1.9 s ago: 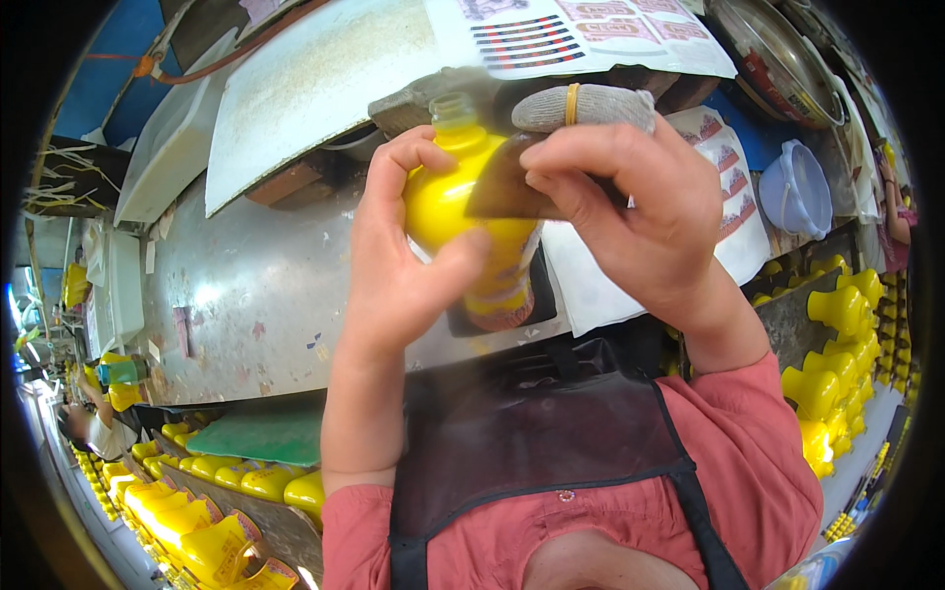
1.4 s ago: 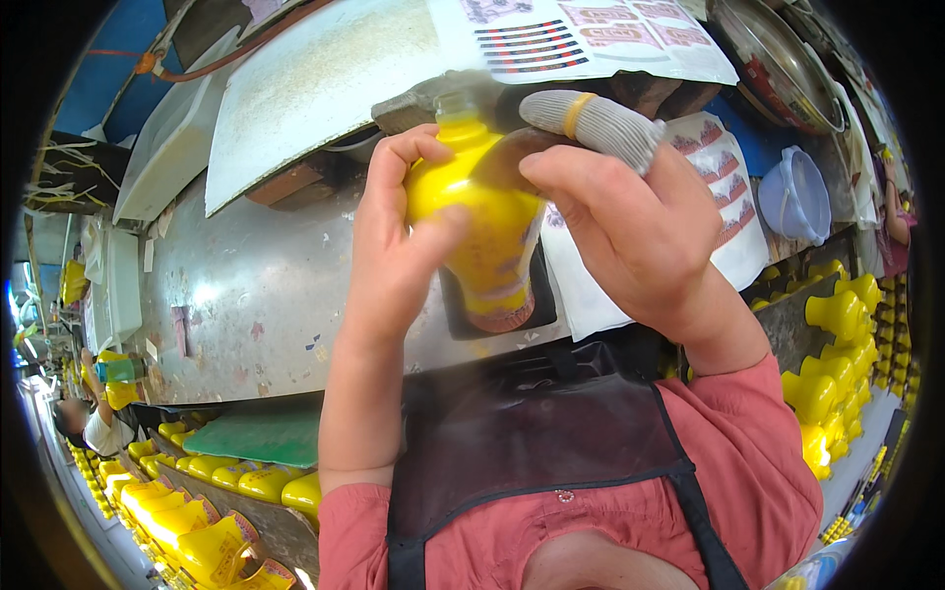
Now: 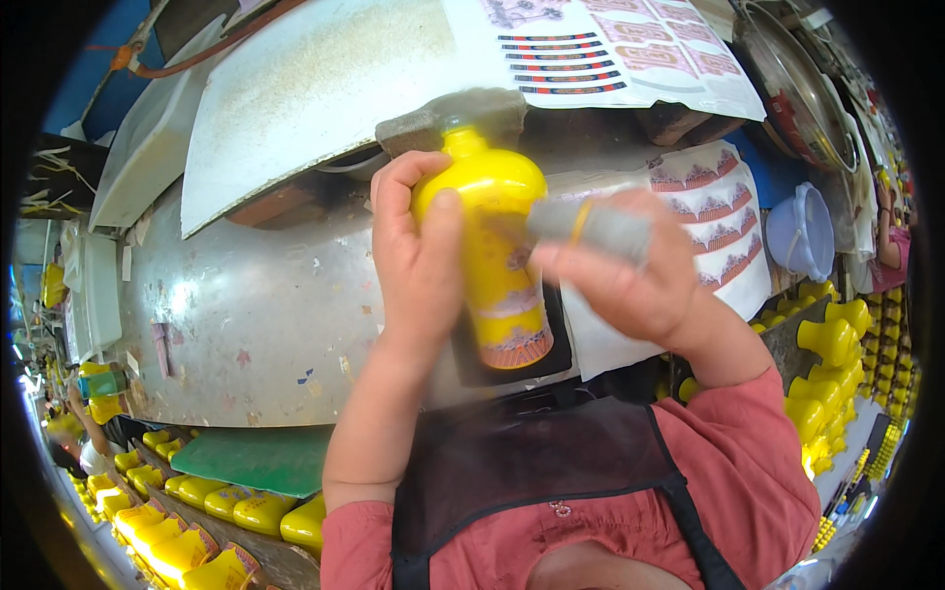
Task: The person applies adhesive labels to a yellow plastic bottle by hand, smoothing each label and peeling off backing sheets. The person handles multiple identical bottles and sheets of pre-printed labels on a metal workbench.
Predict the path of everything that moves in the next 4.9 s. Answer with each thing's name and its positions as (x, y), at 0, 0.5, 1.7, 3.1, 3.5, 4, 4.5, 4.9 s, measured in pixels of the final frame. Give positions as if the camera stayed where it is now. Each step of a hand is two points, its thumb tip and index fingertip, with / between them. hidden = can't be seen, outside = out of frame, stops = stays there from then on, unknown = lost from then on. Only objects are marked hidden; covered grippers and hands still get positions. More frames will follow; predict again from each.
yellow vase-shaped bottle: (492, 243) (492, 243) (489, 246) (476, 235) (473, 231) stops
brown flat scraper: (517, 230) (547, 215) (571, 160) (517, 272) (492, 345) (530, 270) (630, 172) (672, 128)
left hand: (457, 197)/(437, 163) (445, 190)/(438, 157) (437, 170)/(441, 148) (318, 192)/(396, 156) (334, 207)/(407, 169) (340, 206)/(394, 175) (442, 224)/(389, 177) (473, 249)/(386, 179)
right hand: (562, 256)/(533, 248) (562, 203)/(556, 167) (573, 179)/(574, 145) (533, 295)/(520, 284) (526, 326)/(511, 334) (549, 284)/(541, 266) (547, 292)/(525, 275) (680, 67)/(672, 62)

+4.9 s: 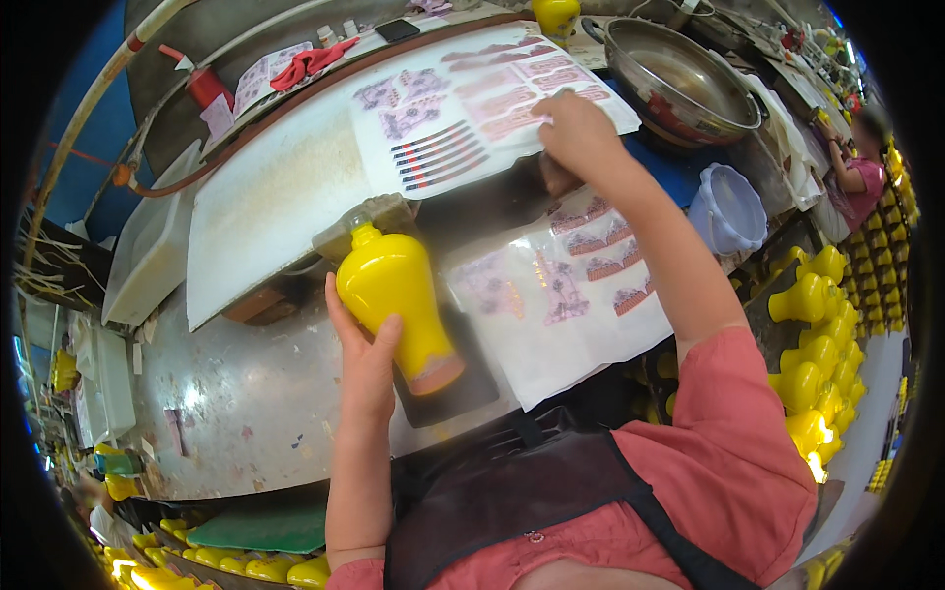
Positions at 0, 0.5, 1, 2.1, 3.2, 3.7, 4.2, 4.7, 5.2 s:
brown flat scraper: (558, 174) (593, 194) (597, 222) hidden (489, 367) stops
pink printed text decal: (514, 121) (517, 126) (522, 186) (400, 298) stops
left hand: (397, 317)/(332, 276) (400, 319)/(350, 277) (385, 303)/(351, 265) (395, 295)/(332, 260) (400, 336)/(337, 285) (396, 321)/(365, 265) (403, 320)/(371, 266) (406, 318)/(374, 262) unknown
right hand: (548, 118)/(544, 116) (576, 156)/(551, 127) (533, 168)/(530, 163) (452, 375)/(455, 363) (435, 324)/(437, 236) (426, 323)/(433, 234) (427, 329)/(433, 235) (428, 326)/(435, 231) (430, 321)/(434, 233)

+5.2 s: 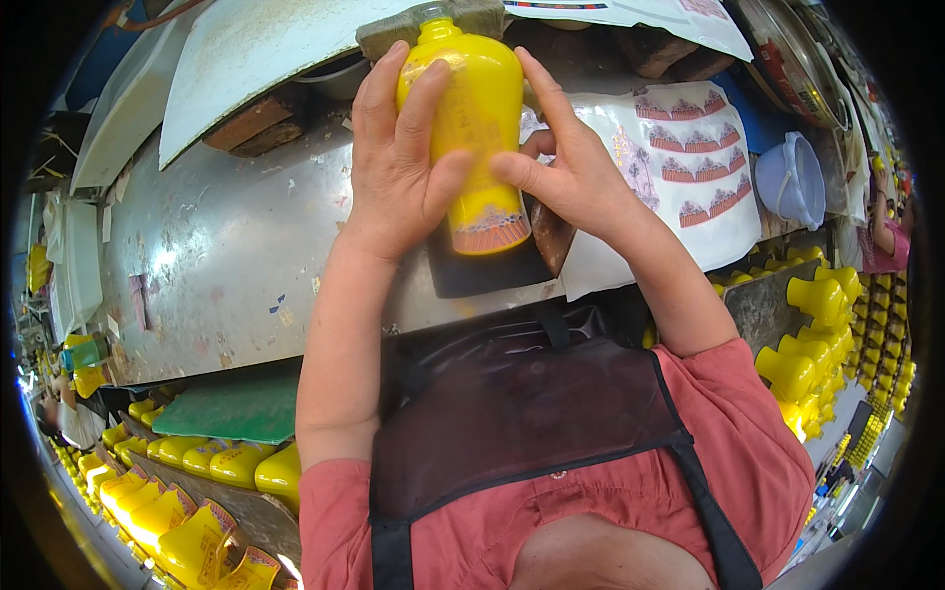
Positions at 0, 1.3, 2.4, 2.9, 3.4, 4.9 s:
brown flat scraper: (549, 236) (596, 104) (519, 97) (483, 147) (553, 89) (523, 128)
pink printed text decal: (468, 115) (468, 118) (467, 119) (450, 110) (466, 119) (405, 132)
right hand: (496, 161)/(520, 60) (599, 29)/(553, 43) (517, 93)/(495, 56) (509, 171)/(488, 171) (553, 92)/(546, 54) (544, 120)/(527, 80)

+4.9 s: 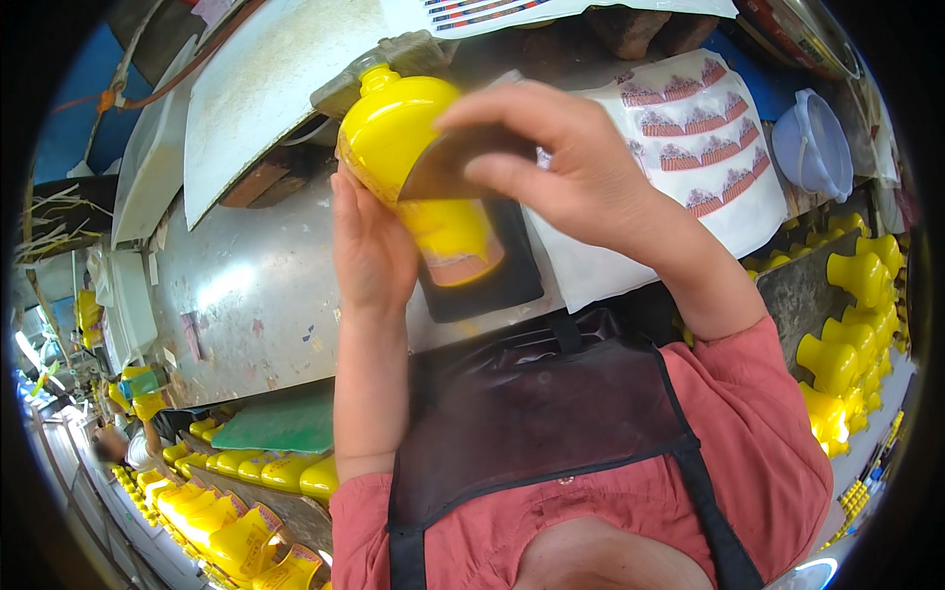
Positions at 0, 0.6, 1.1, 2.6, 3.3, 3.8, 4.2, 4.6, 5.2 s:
brown flat scraper: (461, 165) (539, 201) (529, 187) (526, 253) (529, 256) (530, 250) (530, 254) (523, 238) (507, 228)
pink printed text decal: (375, 180) (458, 152) hidden (422, 156) (422, 157) (426, 156) (427, 154) (425, 154) (417, 158)
left hand: (325, 173)/(370, 125) (285, 191)/(350, 125) (280, 198)/(350, 125) (426, 195)/(416, 130) (433, 198)/(392, 125) (427, 199)/(377, 127) (431, 203)/(343, 134) (433, 208)/(344, 135) (452, 213)/(345, 138)
right hand: (484, 151)/(452, 117) (475, 132)/(464, 94) (479, 104)/(456, 115) (454, 198)/(480, 94) (454, 203)/(484, 92) (462, 212)/(482, 91) (465, 211)/(481, 95) (456, 183)/(474, 82) (439, 169)/(442, 63)

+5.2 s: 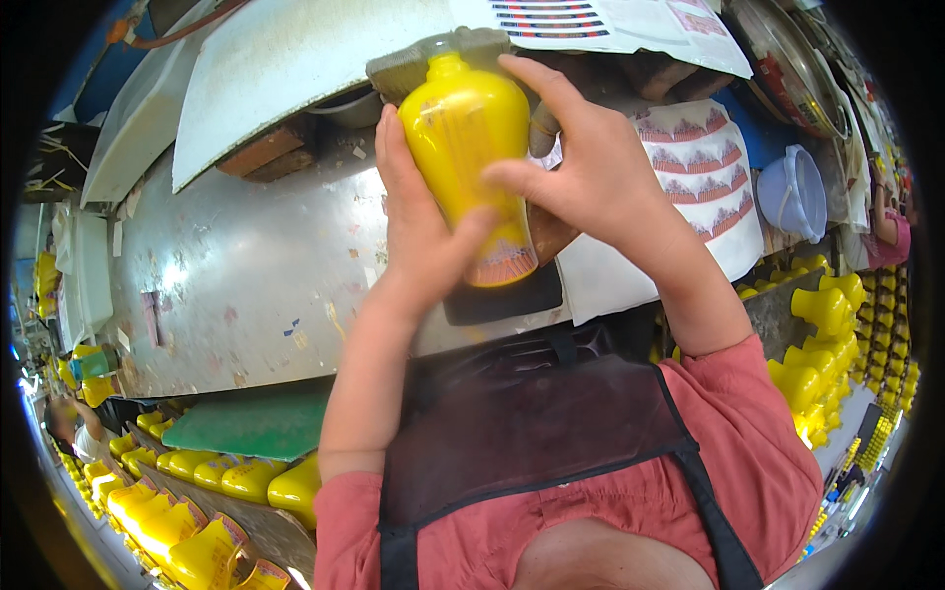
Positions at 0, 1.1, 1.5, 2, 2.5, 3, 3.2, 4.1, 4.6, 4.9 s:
brown flat scraper: (551, 233) (539, 191) (543, 206) (550, 211) (553, 213) (554, 215) (555, 214) (541, 196) (534, 187) (529, 230)
pink printed text decal: (467, 150) (472, 155) (478, 167) (478, 158) (479, 155) (477, 154) (474, 153) (472, 143) (463, 151) (460, 150)
left hand: (486, 213)/(388, 116) (484, 164)/(436, 96) (476, 164)/(418, 91) (439, 114)/(422, 87) (435, 98)/(431, 88) (419, 113)/(431, 90) (407, 113)/(420, 88) (397, 102)/(413, 75) (452, 201)/(389, 141) (452, 211)/(384, 143)
right hand: (495, 165)/(513, 66) (494, 142)/(453, 98) (496, 159)/(449, 115) (491, 158)/(458, 89) (488, 163)/(469, 86) (486, 164)/(471, 79) (488, 164)/(471, 82) (511, 233)/(485, 229) (544, 220)/(539, 207) (542, 237)/(540, 216)

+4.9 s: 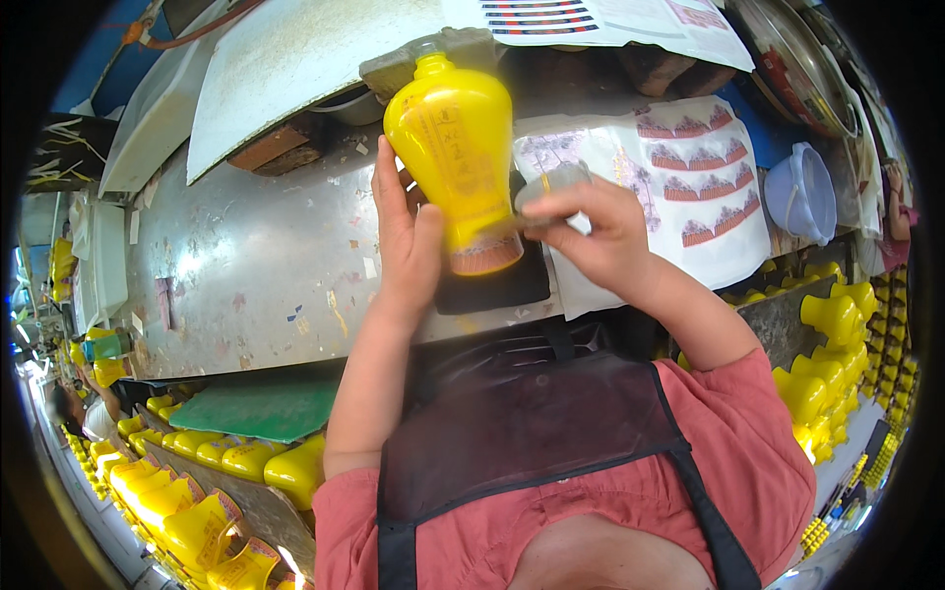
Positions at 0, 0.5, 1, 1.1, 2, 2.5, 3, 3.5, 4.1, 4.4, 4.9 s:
brown flat scraper: (517, 223) (532, 215) (502, 180) (489, 157) (483, 70) (476, 51) (478, 146) (479, 230) (522, 107) (477, 44) (436, 39)
pink printed text decal: (453, 146) (457, 143) (453, 141) (450, 137) (474, 148) (468, 144) (456, 136) (451, 154) (450, 149) (473, 158) (472, 149)
left hand: (444, 204)/(381, 140) (437, 204)/(386, 140) (441, 208)/(390, 142) (449, 207)/(391, 141) (423, 93)/(435, 82) (394, 77)/(424, 73) (380, 96)/(407, 78) (420, 112)/(392, 82) (388, 112)/(401, 86) (444, 132)/(400, 92) (470, 141)/(389, 87)
right hand: (531, 230)/(526, 209) (529, 211)/(530, 188) (508, 190)/(501, 151) (495, 164)/(483, 126) (483, 73)/(485, 36) (473, 66)/(454, 44) (472, 255)/(444, 245) (519, 234)/(500, 228) (517, 121)/(518, 80) (467, 41)/(461, 11) (427, 34)/(412, 19)

